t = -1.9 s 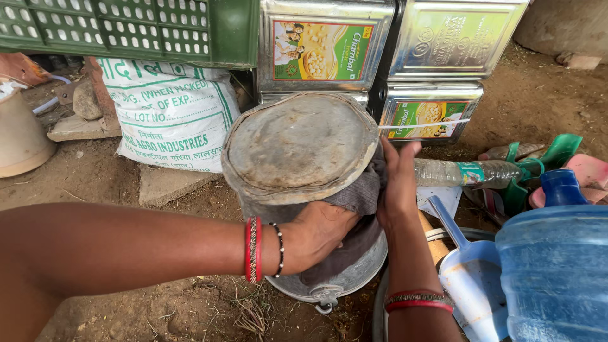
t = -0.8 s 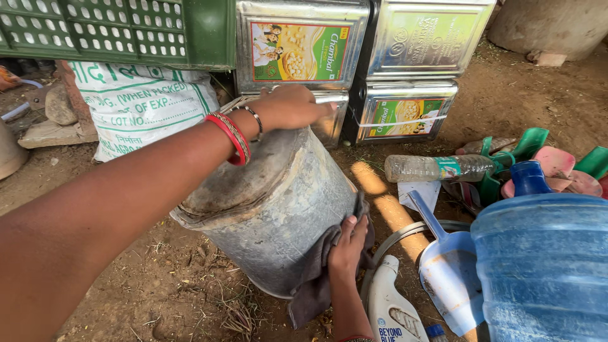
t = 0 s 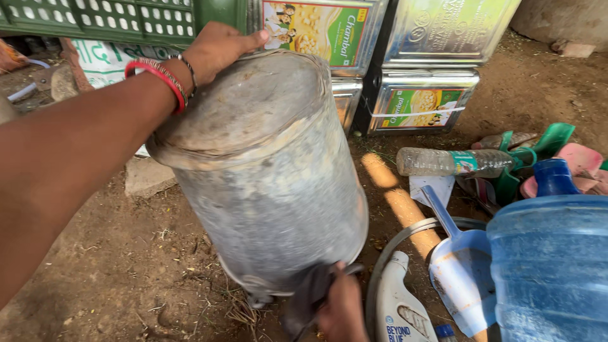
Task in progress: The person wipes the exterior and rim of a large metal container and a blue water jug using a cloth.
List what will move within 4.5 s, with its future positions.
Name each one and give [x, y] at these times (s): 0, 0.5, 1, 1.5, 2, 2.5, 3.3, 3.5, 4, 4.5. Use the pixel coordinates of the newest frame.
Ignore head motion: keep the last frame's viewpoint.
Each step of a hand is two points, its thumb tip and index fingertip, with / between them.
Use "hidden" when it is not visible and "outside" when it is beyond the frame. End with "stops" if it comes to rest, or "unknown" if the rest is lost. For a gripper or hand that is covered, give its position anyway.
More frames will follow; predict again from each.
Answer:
large grey metal bucket: [266, 176] [293, 207] [298, 216] [322, 191] [336, 187] [308, 216] [250, 248] stops
dark grey cloth: [309, 296] [267, 314] [347, 245] [365, 245] [367, 253] [366, 262] [383, 234] [374, 195] [312, 148] [338, 147]
left hand: [267, 41]/[240, 65] [351, 112]/[332, 112] [396, 124]/[371, 135] [396, 165]/[390, 145] [397, 169]/[388, 156] [395, 176]/[385, 167] [384, 191]/[393, 169] [377, 108]/[368, 91] [324, 150]/[293, 121] [358, 135]/[347, 102]
right hand: [342, 262]/[326, 265] [297, 286]/[282, 279] [369, 216]/[356, 213] [415, 161]/[386, 143] [392, 216]/[375, 216] [364, 234]/[357, 248] [391, 181]/[383, 172] [378, 166]/[416, 122] [328, 175]/[345, 155] [309, 186]/[354, 163]

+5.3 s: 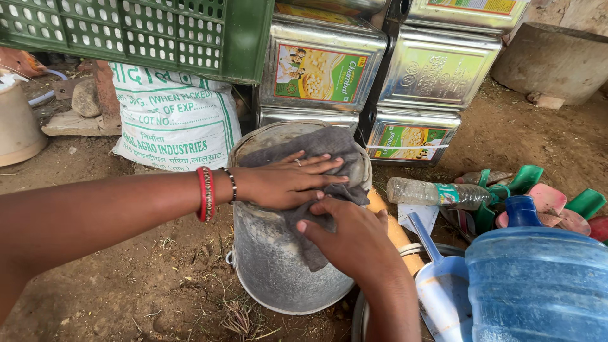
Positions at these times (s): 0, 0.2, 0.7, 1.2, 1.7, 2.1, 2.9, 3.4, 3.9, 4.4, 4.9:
large grey metal bucket: [288, 223] [288, 223] [288, 223] [288, 223] [288, 223] [311, 213] [281, 205] [279, 195] [235, 208] [242, 221] [179, 185]
dark grey cloth: [318, 176] [304, 176] [314, 177] [406, 215] outside [400, 331] stops
left hand: [316, 200]/[344, 180] [300, 185]/[317, 156] [318, 159]/[309, 129] [438, 162]/[441, 204] [366, 130]/[353, 122] [299, 131]/[279, 129] [234, 108]/[225, 125] [187, 100]/[209, 134] [258, 67]/[258, 94] [184, 153]/[195, 143] [117, 126]/[132, 113]
right hand: [297, 226]/[315, 210] [275, 234]/[302, 200] [282, 229]/[321, 185] [434, 197]/[434, 190] [393, 305]/[416, 290] [354, 272]/[347, 285] [362, 267]/[350, 265] [382, 188]/[390, 189] [264, 202]/[282, 195] [336, 216]/[349, 213] [258, 207]/[276, 192]

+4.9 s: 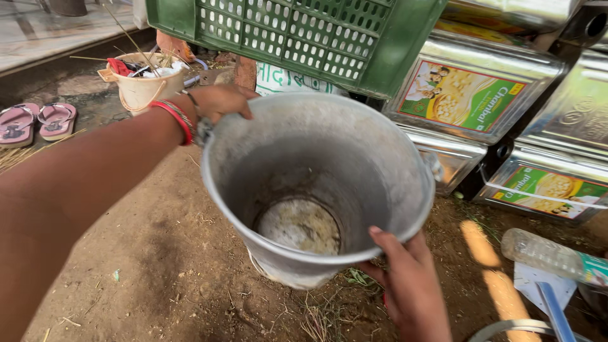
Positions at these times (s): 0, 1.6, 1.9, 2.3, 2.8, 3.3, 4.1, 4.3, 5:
left hand: [250, 116]/[262, 106] [294, 282]/[301, 240] [395, 184]/[369, 173] outside/[541, 316] outside outside outside outside [544, 260]/[535, 263]
right hand: [379, 229]/[392, 215] [320, 294]/[326, 256] [487, 341]/[494, 302] outside outside outside outside outside outside

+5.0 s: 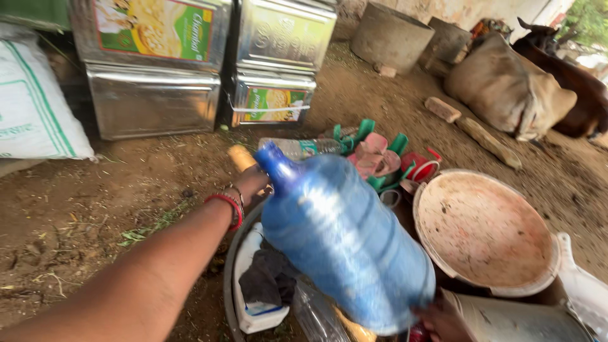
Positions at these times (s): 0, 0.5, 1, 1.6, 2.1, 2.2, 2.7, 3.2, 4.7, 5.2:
dark grey cloth: [269, 277] [269, 277] [269, 277] [274, 273] [290, 260] [311, 245] [349, 275] [356, 324] [369, 242] [319, 168]
large blue water jug: [347, 239] [367, 247] [333, 185] [290, 194] [277, 196] [282, 201] [292, 212] [302, 212] [324, 209] [321, 217]
left hand: [277, 170]/[276, 174] [332, 178]/[334, 176] [302, 91]/[311, 98] [205, 94]/[195, 109] [206, 103]/[198, 116] [218, 101]/[214, 110] [256, 100]/[247, 100] [258, 99]/[251, 96] [270, 94]/[282, 104] [283, 104]/[290, 107]
right hand: [413, 295]/[418, 294] [417, 285]/[415, 284] [380, 274]/[378, 269] [249, 331]/[244, 288] [326, 226]/[330, 223] [353, 194]/[358, 189] [353, 207]/[365, 192] [404, 267]/[375, 274] [381, 220]/[388, 196] [313, 203]/[312, 174]

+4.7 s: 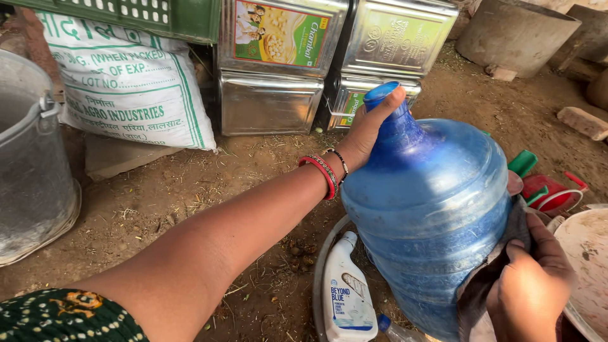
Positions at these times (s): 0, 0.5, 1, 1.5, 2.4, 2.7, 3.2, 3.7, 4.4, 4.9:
dark grey cloth: [494, 266] [462, 178] [526, 151] [381, 259] [486, 262] [451, 267] [511, 281] [533, 293] [424, 312] [458, 324]
large blue water jug: [429, 219] [427, 227] [448, 225] [486, 220] [462, 217] [469, 205] [480, 213] [507, 214] [508, 225] [514, 229]
left hand: [398, 93]/[403, 104] [410, 104]/[411, 107] [457, 120]/[444, 122] [489, 124]/[466, 121] [508, 208]/[502, 148] [538, 193]/[504, 138] [543, 208]/[544, 141] [562, 221]/[561, 157] [561, 231]/[556, 162] [567, 240]/[559, 166]
right hand: [512, 244]/[524, 216] [449, 216]/[455, 185] [497, 169]/[490, 152] [422, 213]/[430, 185] [520, 206]/[576, 178] [461, 219]/[533, 185] [571, 234]/[591, 198] outside/[593, 242] [476, 277]/[456, 271] [553, 284]/[522, 282]

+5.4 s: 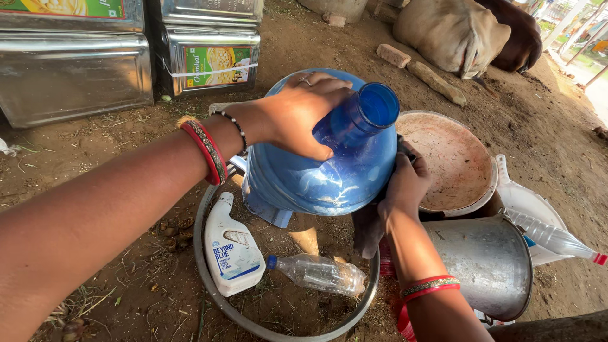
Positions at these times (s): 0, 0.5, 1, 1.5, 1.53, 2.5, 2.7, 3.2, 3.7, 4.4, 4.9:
dark grey cloth: [372, 223] [376, 218] [385, 156] [353, 177] [352, 181] [319, 229] [316, 230] [355, 202] [370, 176] [370, 199] [357, 198]
large blue water jug: [321, 150] [318, 150] [304, 132] [294, 140] [294, 139] [301, 142] [299, 142] [305, 142] [301, 144] [308, 160] [304, 154]
left hand: [329, 159]/[348, 93] [331, 167]/[352, 96] [342, 90]/[317, 41] [326, 83]/[289, 34] [325, 83]/[289, 36] [335, 107]/[310, 55] [338, 112]/[312, 56] [342, 113]/[315, 56] [337, 113]/[312, 60] [341, 129]/[336, 78] [331, 116]/[322, 75]
right hand: [401, 150]/[400, 140] [394, 136]/[406, 119] [410, 100]/[418, 84] [366, 134]/[366, 103] [366, 136]/[367, 104] [371, 159]/[354, 164] [371, 157]/[338, 167] [379, 147]/[367, 146] [378, 136]/[376, 121] [364, 132]/[365, 103] [348, 131]/[361, 105]

